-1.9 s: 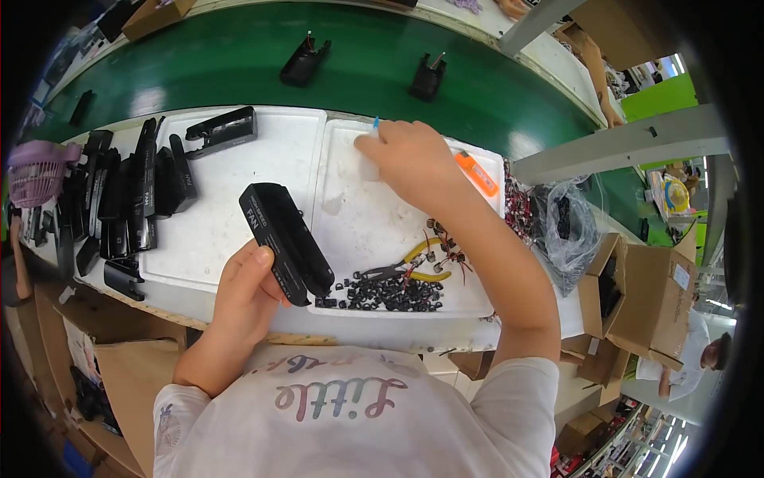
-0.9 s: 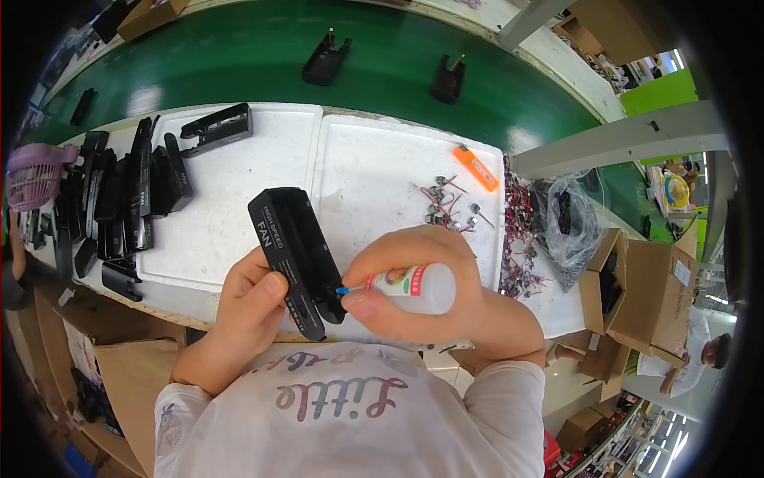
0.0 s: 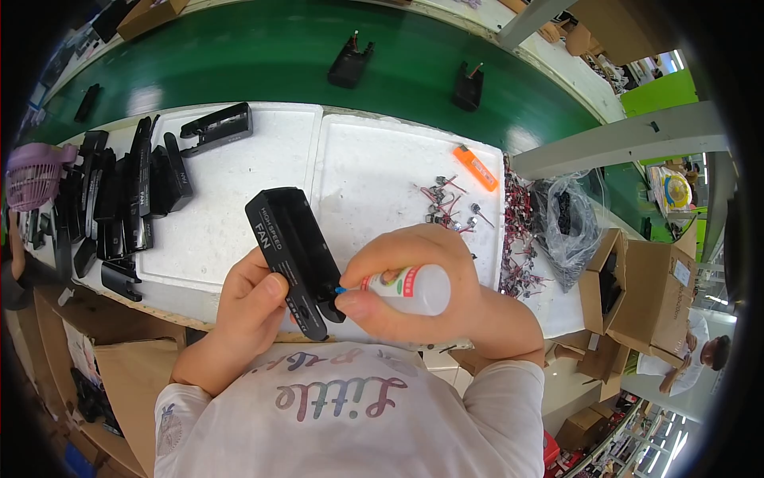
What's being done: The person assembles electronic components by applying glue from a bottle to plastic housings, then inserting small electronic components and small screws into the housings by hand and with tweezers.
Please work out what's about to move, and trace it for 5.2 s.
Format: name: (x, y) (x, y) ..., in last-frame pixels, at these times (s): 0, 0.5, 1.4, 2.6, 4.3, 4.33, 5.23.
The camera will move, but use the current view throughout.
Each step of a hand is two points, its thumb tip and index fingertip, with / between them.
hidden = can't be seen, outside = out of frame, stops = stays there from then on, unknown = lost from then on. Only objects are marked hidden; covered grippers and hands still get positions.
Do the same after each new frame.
glue bottle with blue nozzle: (403, 288) (453, 181) (361, 159) stops
black plastic fan housing: (294, 259) (286, 265) (300, 260) (330, 263) (323, 275) (324, 275) (369, 86)
small component with red wires: hidden hidden (424, 249) (337, 274) (335, 242) (334, 242) hidden
left hand: (273, 275)/(305, 249) (276, 298)/(294, 249) (238, 276)/(274, 237) (334, 283)/(336, 264) (309, 260)/(317, 237) (309, 261)/(318, 238) (227, 155)/(223, 112)
right hand: (347, 310)/(353, 285) (396, 183)/(398, 172) (430, 255)/(443, 250) (355, 284)/(351, 277) (349, 251)/(351, 246) (348, 251)/(349, 246) (391, 131)/(393, 118)

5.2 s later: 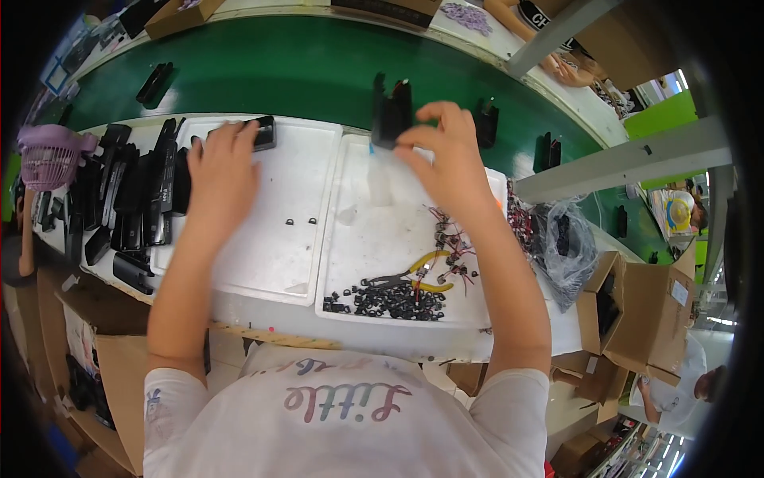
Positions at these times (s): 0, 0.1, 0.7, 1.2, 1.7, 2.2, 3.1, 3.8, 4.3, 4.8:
glue bottle with blue nozzle: (378, 179) (378, 179) (378, 179) (378, 179) (378, 179) (378, 179) (378, 179) (378, 179) (436, 247) (421, 264)
black plastic fan housing: (392, 114) (414, 110) (520, 157) stops
black plastic fan housing: (253, 134) (253, 134) (276, 207) (319, 262) (324, 288) (336, 294) (343, 290) (311, 274) (318, 281) (322, 282)
small black plastic clip: hidden hidden hidden hidden hidden (367, 252) (340, 278) hidden hidden hidden
left hand: (250, 164)/(250, 123) (229, 152)/(236, 114) (264, 225)/(243, 139) (291, 228)/(317, 230) (308, 259)/(340, 245) (328, 315)/(335, 255) (348, 331)/(329, 261) (305, 268)/(318, 237) (306, 273)/(331, 245) unknown
right hand: (405, 154)/(407, 142) (418, 131)/(421, 123) (380, 289)/(378, 279) (356, 296)/(351, 289) (372, 261)/(360, 251) (377, 258)/(375, 248) (349, 285)/(356, 276) (392, 192)/(382, 184) (395, 243)/(392, 232) (377, 267)/(373, 248)

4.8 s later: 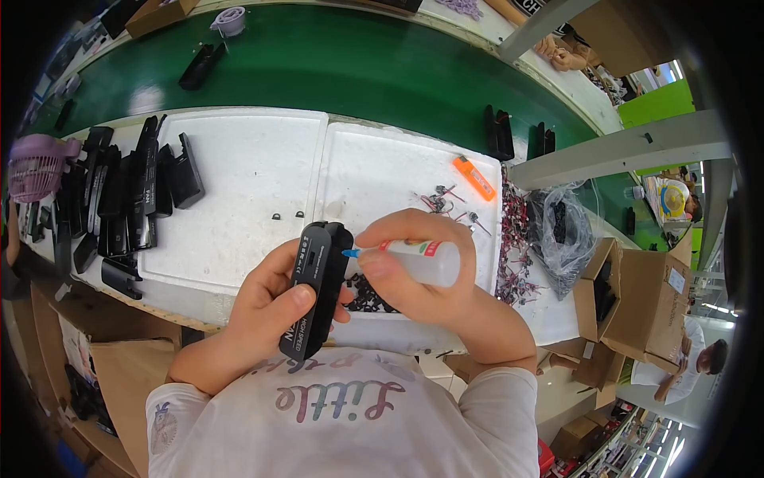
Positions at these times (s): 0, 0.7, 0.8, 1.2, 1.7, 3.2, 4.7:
glue bottle with blue nozzle: (413, 261) (388, 162) (383, 162) (365, 156) stops
black plastic fan housing: (309, 282) (314, 282) (317, 284) (319, 277) (276, 229) (307, 297) (305, 300)
small black plastic clip: hidden hidden hidden hidden (345, 279) (354, 234) (347, 259)
right hand: (366, 264)/(361, 243) (391, 160)/(381, 141) (396, 161)/(378, 144) (360, 240)/(345, 225) (355, 288)/(360, 277) (362, 248)/(367, 241) (357, 271)/(367, 260)

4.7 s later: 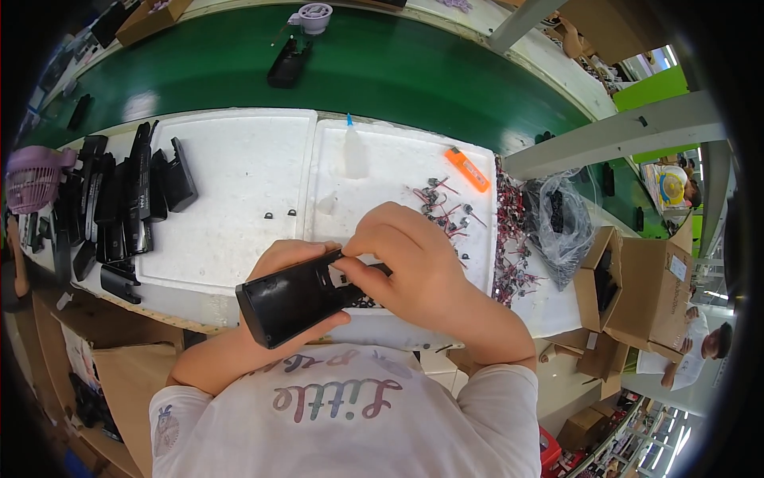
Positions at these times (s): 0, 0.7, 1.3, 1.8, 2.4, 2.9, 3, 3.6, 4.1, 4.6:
glue bottle with blue nozzle: (353, 152) (353, 152) (353, 152) (353, 152) (387, 156) (424, 277) (425, 276) (410, 292) (399, 295) (405, 297)
black plastic fan housing: (298, 298) (293, 285) (300, 289) (308, 247) (288, 240) (299, 254) (303, 255) (300, 261) hidden hidden
left hand: (345, 319)/(323, 249) (338, 316)/(325, 252) (343, 315)/(332, 252) (317, 280)/(326, 255) (267, 247)/(310, 244) (281, 276)/(326, 254) (284, 278)/(329, 258) (276, 290)/(325, 260) unknown
right hand: (350, 267)/(358, 255) (352, 267)/(354, 256) (349, 266)/(356, 258) (351, 266)/(356, 260) (366, 163)/(371, 149) (379, 300)/(376, 268) (382, 296)/(379, 263) (355, 307)/(356, 282) (344, 307)/(351, 286) (345, 311)/(357, 291)

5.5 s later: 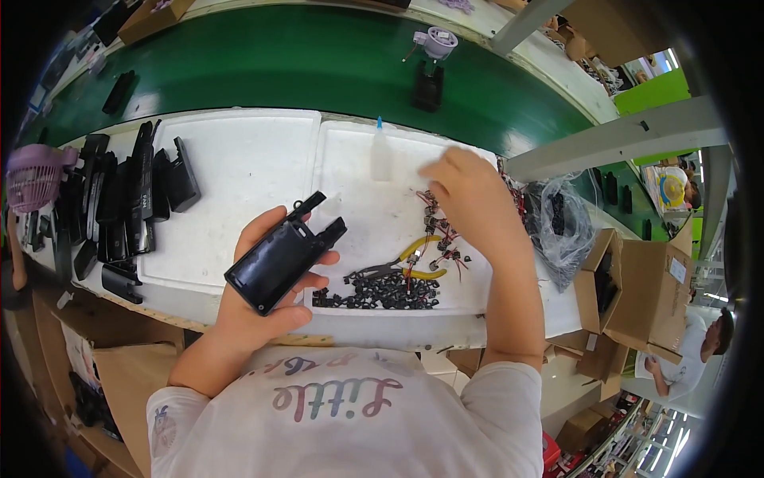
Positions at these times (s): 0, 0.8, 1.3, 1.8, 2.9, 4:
black plastic fan housing: (282, 258) (331, 256) (347, 248) (355, 285) (343, 266) (333, 261)
small component with red wires: hidden (427, 239) (371, 268) (356, 284) (366, 237) (351, 224)
left hand: (311, 310)/(284, 207) (294, 258)/(312, 247) (360, 287)/(359, 267) (348, 287)/(355, 285) (324, 271)/(345, 225) (311, 250)/(335, 216)
right hand: (441, 191)/(422, 171) (427, 245)/(429, 235) (390, 259)/(395, 249) (385, 291)/(370, 279) (375, 244)/(378, 237) (361, 232)/(363, 220)

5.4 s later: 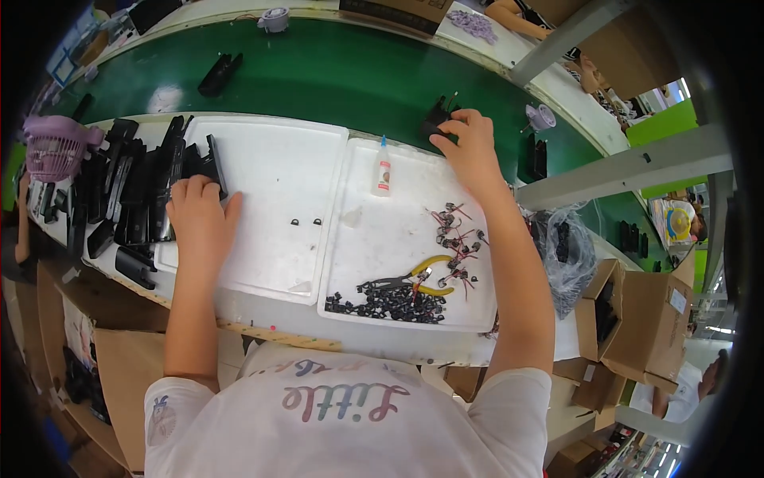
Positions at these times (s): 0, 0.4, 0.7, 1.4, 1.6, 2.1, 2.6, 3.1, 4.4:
black plastic fan housing: (438, 119) (463, 139) stops
black plastic fan housing: (209, 167) (267, 214) (271, 201) (261, 253) (268, 247) (296, 266) (304, 272) (313, 280) (338, 276)
small black plastic clip: (318, 222) (318, 222) (318, 222) hidden hidden hidden hidden (360, 257) (339, 263)
left hand: (232, 195)/(218, 183) (257, 211)/(243, 202) (284, 212)/(254, 159) (235, 236)/(315, 226) (248, 226)/(332, 232) (293, 266)/(331, 239) (303, 271)/(337, 244) (322, 288)/(339, 241) (351, 317)/(331, 249)
right hand: (436, 141)/(441, 131) (423, 176)/(420, 167) (348, 240)/(347, 235) (344, 229)/(344, 222) (370, 229)/(360, 219) (355, 267)/(350, 257) (364, 276)/(362, 267) (368, 265)/(372, 256) (347, 271)/(354, 266)

